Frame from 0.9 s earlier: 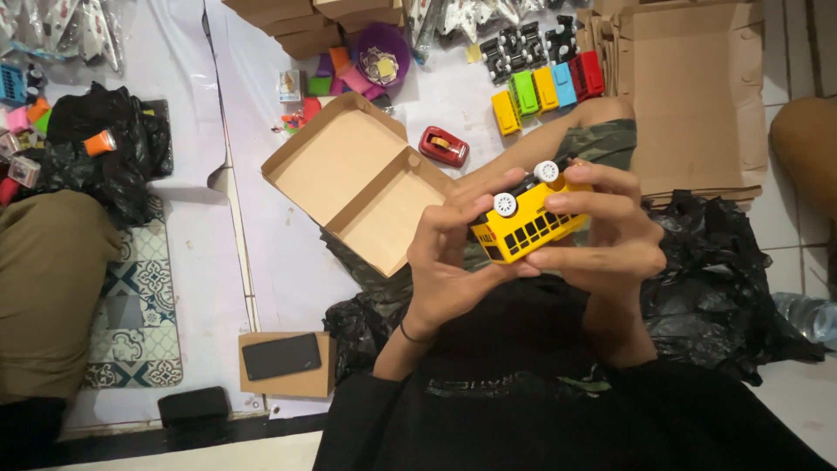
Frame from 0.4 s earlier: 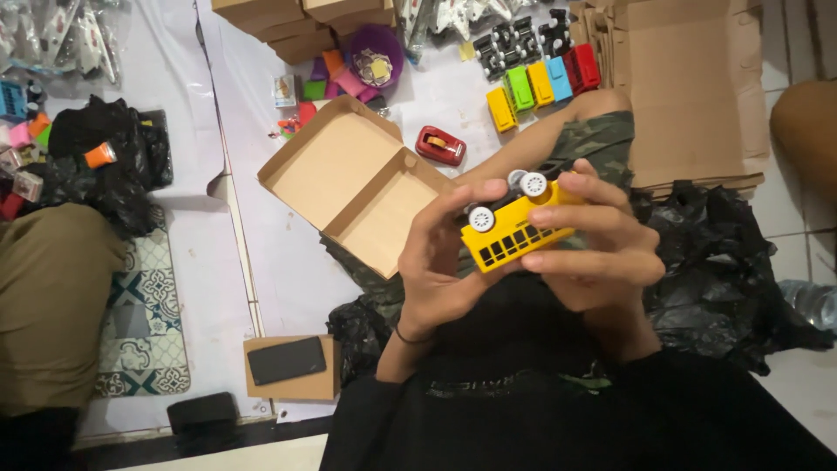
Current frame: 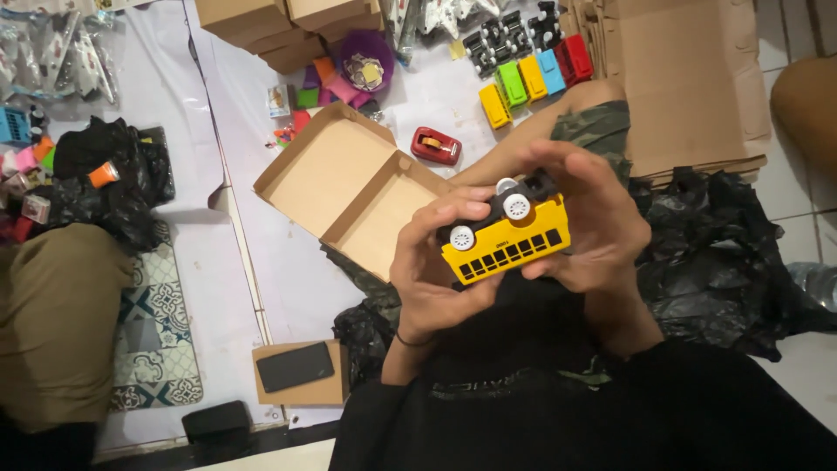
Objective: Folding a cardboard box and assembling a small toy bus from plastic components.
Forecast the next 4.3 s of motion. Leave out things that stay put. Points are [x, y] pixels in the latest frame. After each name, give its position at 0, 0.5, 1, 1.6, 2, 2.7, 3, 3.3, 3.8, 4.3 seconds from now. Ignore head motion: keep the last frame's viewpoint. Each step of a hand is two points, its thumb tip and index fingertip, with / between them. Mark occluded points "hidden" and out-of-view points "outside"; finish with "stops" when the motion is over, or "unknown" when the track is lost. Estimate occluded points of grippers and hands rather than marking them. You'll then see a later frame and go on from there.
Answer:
yellow toy bus: [505, 234] [504, 223] [514, 202] [522, 191] [517, 187] [512, 194] [509, 189] [509, 183] [504, 185] [504, 188]
left hand: [516, 275]/[454, 208] [526, 267]/[483, 188] [526, 244]/[483, 187] [512, 226]/[464, 156] [507, 227]/[479, 153] [498, 238]/[458, 159] [501, 230]/[458, 156] [483, 210]/[464, 153] [472, 198]/[459, 147] [472, 202]/[454, 148]
right hand: [518, 272]/[578, 158] [516, 257]/[545, 170] [526, 239]/[574, 136] [545, 226]/[559, 153] [551, 218]/[560, 147] [544, 223]/[544, 147] [539, 207]/[537, 141] [538, 184]/[526, 130] [528, 180]/[517, 128] [526, 183]/[515, 131]

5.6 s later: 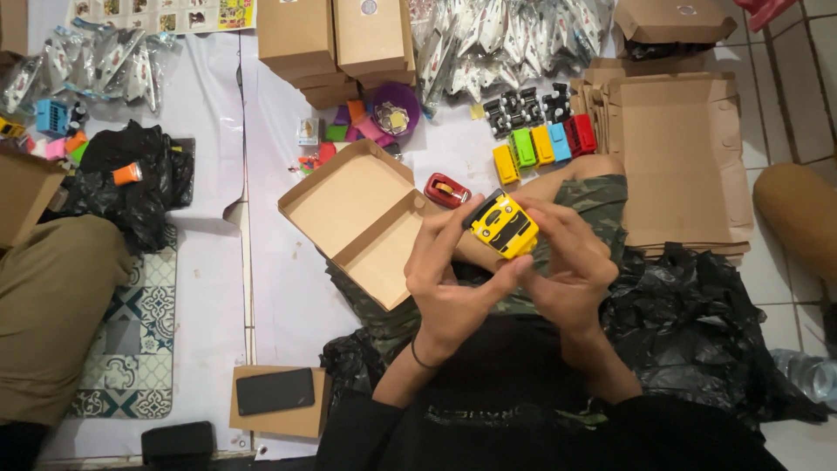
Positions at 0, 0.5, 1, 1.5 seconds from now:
yellow toy bus: [502, 226] [503, 235] [500, 245] [515, 258]
left hand: [530, 260]/[470, 196] [535, 271]/[479, 206] [523, 283]/[483, 210] [513, 296]/[493, 228]
right hand: [503, 260]/[526, 212] [498, 266]/[529, 221] [506, 282]/[531, 194] [492, 301]/[519, 223]

